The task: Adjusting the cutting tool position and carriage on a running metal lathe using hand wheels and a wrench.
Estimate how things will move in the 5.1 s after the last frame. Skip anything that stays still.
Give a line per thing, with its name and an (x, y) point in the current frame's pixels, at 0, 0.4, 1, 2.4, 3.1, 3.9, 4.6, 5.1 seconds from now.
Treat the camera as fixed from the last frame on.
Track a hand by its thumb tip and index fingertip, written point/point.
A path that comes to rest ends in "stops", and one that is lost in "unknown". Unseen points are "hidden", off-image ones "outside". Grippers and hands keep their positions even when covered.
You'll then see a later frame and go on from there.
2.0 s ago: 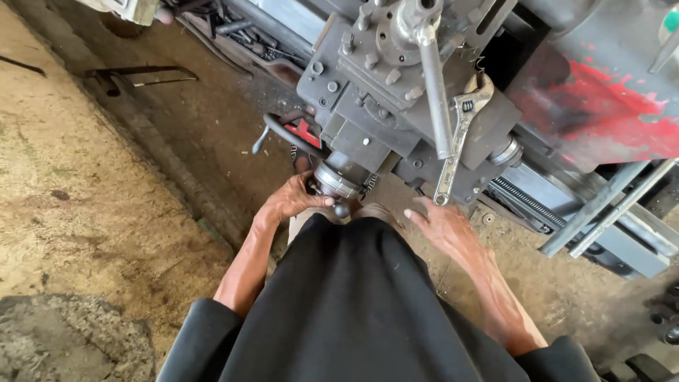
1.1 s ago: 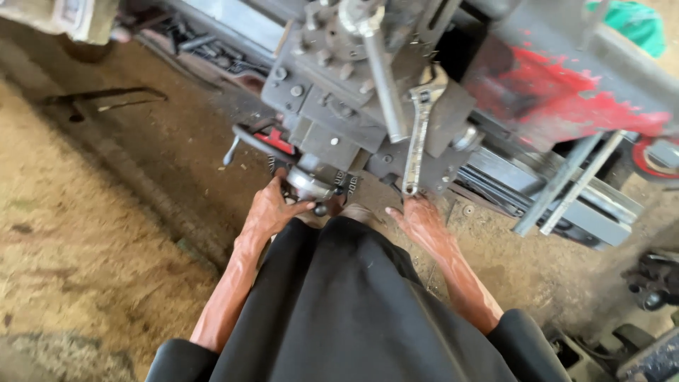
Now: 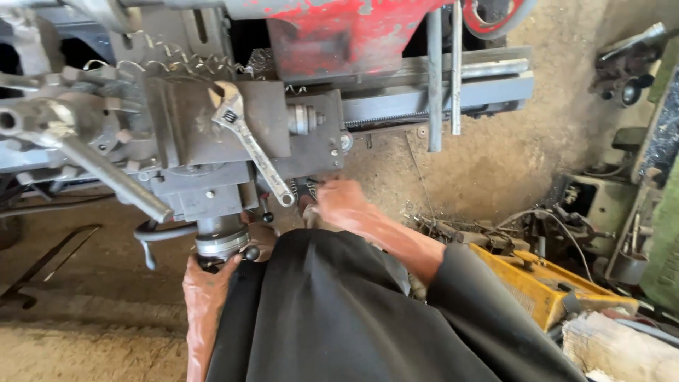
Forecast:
silver cross-slide dial with ball crank: (223, 248) (223, 248) (224, 248) (222, 245) (214, 248) (211, 248) (206, 248) (204, 247)
feed lever with black ball knob: (320, 183) (324, 189) (324, 189) (315, 179) (309, 178) (310, 177) (305, 178) (302, 177)
small silver compound slide knob: (303, 119) (297, 118) (285, 118) stops
left hand: (238, 256)/(208, 255) (239, 255)/(209, 258) (241, 254)/(209, 258) (232, 252)/(192, 251) (225, 254)/(196, 254) (222, 255)/(191, 259) (217, 255)/(174, 255) (213, 256)/(173, 255)
right hand: (309, 207)/(326, 209) (310, 130)/(301, 106) (323, 176)/(334, 139) (306, 183)/(308, 176) (305, 185)/(309, 178) (307, 184)/(301, 172) (300, 185)/(297, 174) (299, 185)/(296, 173)

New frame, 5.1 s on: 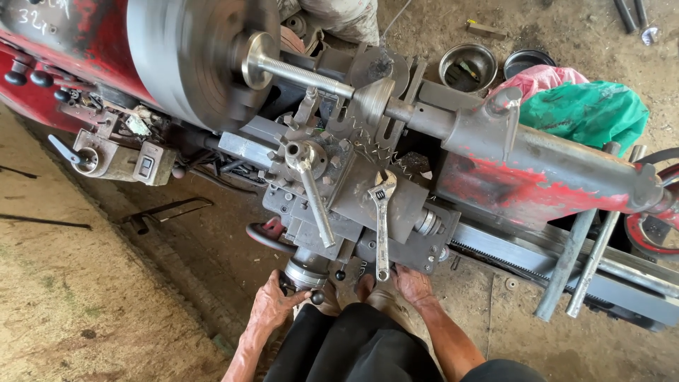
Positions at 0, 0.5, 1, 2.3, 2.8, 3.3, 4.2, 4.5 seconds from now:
silver cross-slide dial with ball crank: (303, 280) (301, 281) (298, 282) (296, 276) (295, 279) (292, 277) (286, 272) (285, 272)
feed lever with black ball knob: (395, 267) hidden hidden hidden hidden (384, 266) (380, 263) (378, 263)
left hand: (309, 293)/(278, 271) (307, 294)/(274, 271) (302, 295)/(279, 282) (301, 291)/(273, 286) (306, 288)/(272, 266) unknown
right hand: (391, 273)/(393, 261) (394, 273)/(394, 266) (377, 269)/(389, 273) (378, 267)/(382, 261) (379, 267)/(391, 262) (381, 268)/(388, 257) (384, 270)/(381, 259) (373, 265)/(380, 258)

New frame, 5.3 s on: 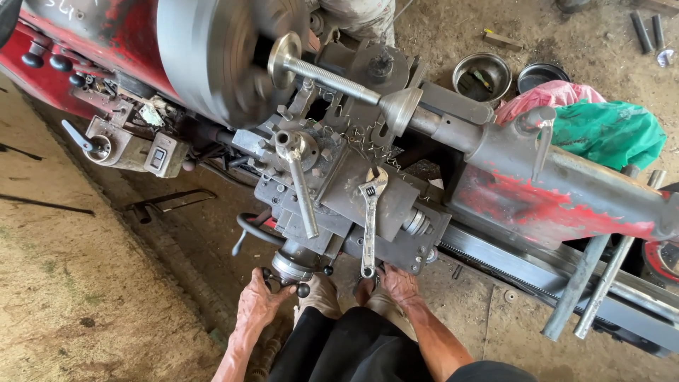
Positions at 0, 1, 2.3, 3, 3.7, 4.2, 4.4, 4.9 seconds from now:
silver cross-slide dial with ball crank: (289, 273) (285, 271) (278, 266) (274, 263) (260, 253) stops
carriage handwheel with red spokes: (261, 228) (261, 228) (261, 228) (261, 228) (261, 228) (266, 233) (266, 233) (269, 240)
left hand: (295, 288)/(265, 281) (291, 287)/(263, 280) (286, 283)/(258, 276) (259, 276)/(256, 267) (251, 261)/(251, 265) (287, 254)/(290, 246) (267, 250)/(271, 242) (266, 246)/(272, 245)
right hand: (376, 270)/(384, 268) (373, 268)/(381, 265) (368, 266)/(376, 261) (369, 268)/(374, 261) (358, 270)/(370, 267) (363, 279)/(378, 270) (371, 283)/(386, 277) (389, 244)/(415, 212)

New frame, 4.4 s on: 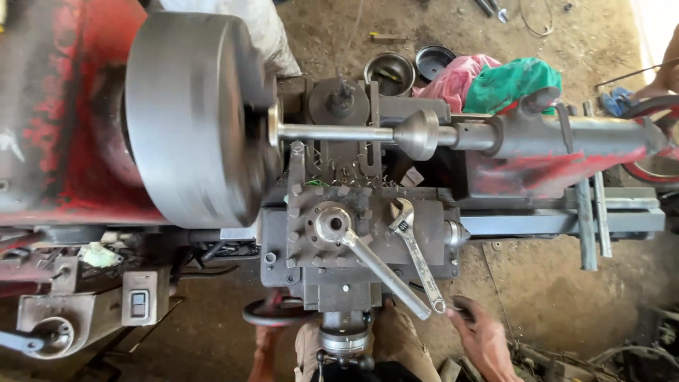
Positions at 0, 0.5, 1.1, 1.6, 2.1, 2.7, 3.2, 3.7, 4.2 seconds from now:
silver cross-slide dial with ball crank: (344, 348) (344, 348) (344, 348) (344, 348) (344, 348) (344, 348) (435, 350) (441, 355) (422, 349)
carriage handwheel with red spokes: (278, 311) (286, 317) (294, 306) (301, 311) (312, 310) (319, 313) (334, 318) stops
small silver compound slide knob: (454, 233) (461, 237) (467, 228) (478, 232) (486, 231) (497, 233) (495, 231) (492, 232) (519, 239)
left hand: (291, 330)/(292, 319) (290, 327)/(294, 322) (279, 321)/(281, 328) (295, 317)/(289, 311) (302, 317)/(301, 313) (302, 321)/(298, 332) (390, 372)/(381, 370) (412, 366)/(379, 357) (410, 359)/(405, 357)
right hand: (449, 311)/(453, 296) (458, 265)/(467, 224) (492, 249)/(486, 253) (504, 256)/(495, 251) (500, 241)/(493, 229) (508, 245)/(500, 224) (508, 243)/(505, 226) (501, 245)/(501, 225) (527, 286)/(532, 287)

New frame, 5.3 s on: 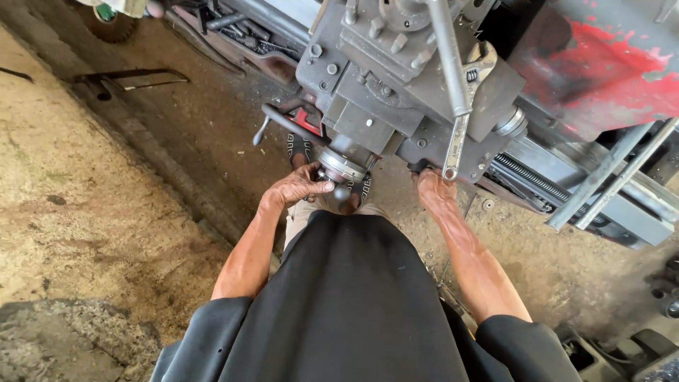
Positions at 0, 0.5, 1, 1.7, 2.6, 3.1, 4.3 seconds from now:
silver cross-slide dial with ball crank: (337, 173) (340, 172) (336, 171) (310, 166) (310, 166) (313, 165) (318, 172)
left hand: (334, 189)/(333, 172) (341, 192)/(322, 171) (344, 194)/(317, 174) (334, 187)/(301, 168) (344, 188)/(305, 176) (346, 188)/(309, 177) (343, 182)/(309, 172)
right hand: (409, 183)/(416, 187) (406, 185)/(408, 189) (404, 184)/(402, 187) (419, 169)/(414, 171) (424, 170)/(419, 172) (417, 177)/(417, 180) (414, 175)/(414, 170)

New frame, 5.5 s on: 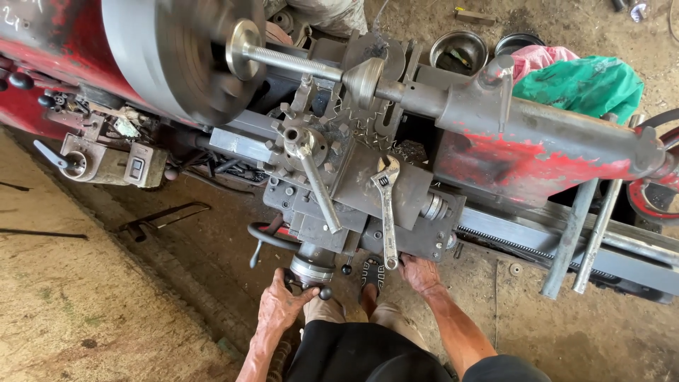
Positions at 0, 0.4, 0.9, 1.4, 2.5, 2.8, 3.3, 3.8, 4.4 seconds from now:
silver cross-slide dial with ball crank: (310, 277) (307, 276) (305, 275) (303, 274) (298, 273) (297, 272) (295, 271) stops
feed lever with black ball knob: (401, 260) (399, 259) (397, 259) (395, 258) (391, 257) (391, 257) (388, 256) stops
left hand: (319, 289)/(290, 282) (317, 289)/(288, 282) (314, 287)/(287, 281) (311, 286)/(284, 279) (307, 285)/(280, 274) (306, 284)/(277, 270) (303, 283)/(278, 275) (301, 281)/(275, 273) (298, 280)/(265, 263)
right hand: (397, 264)/(400, 258) (397, 264)/(399, 258) (394, 262)/(398, 258) (393, 263)/(395, 255) (388, 261)/(393, 257) (389, 261)/(392, 255) (387, 259)/(391, 255) stops

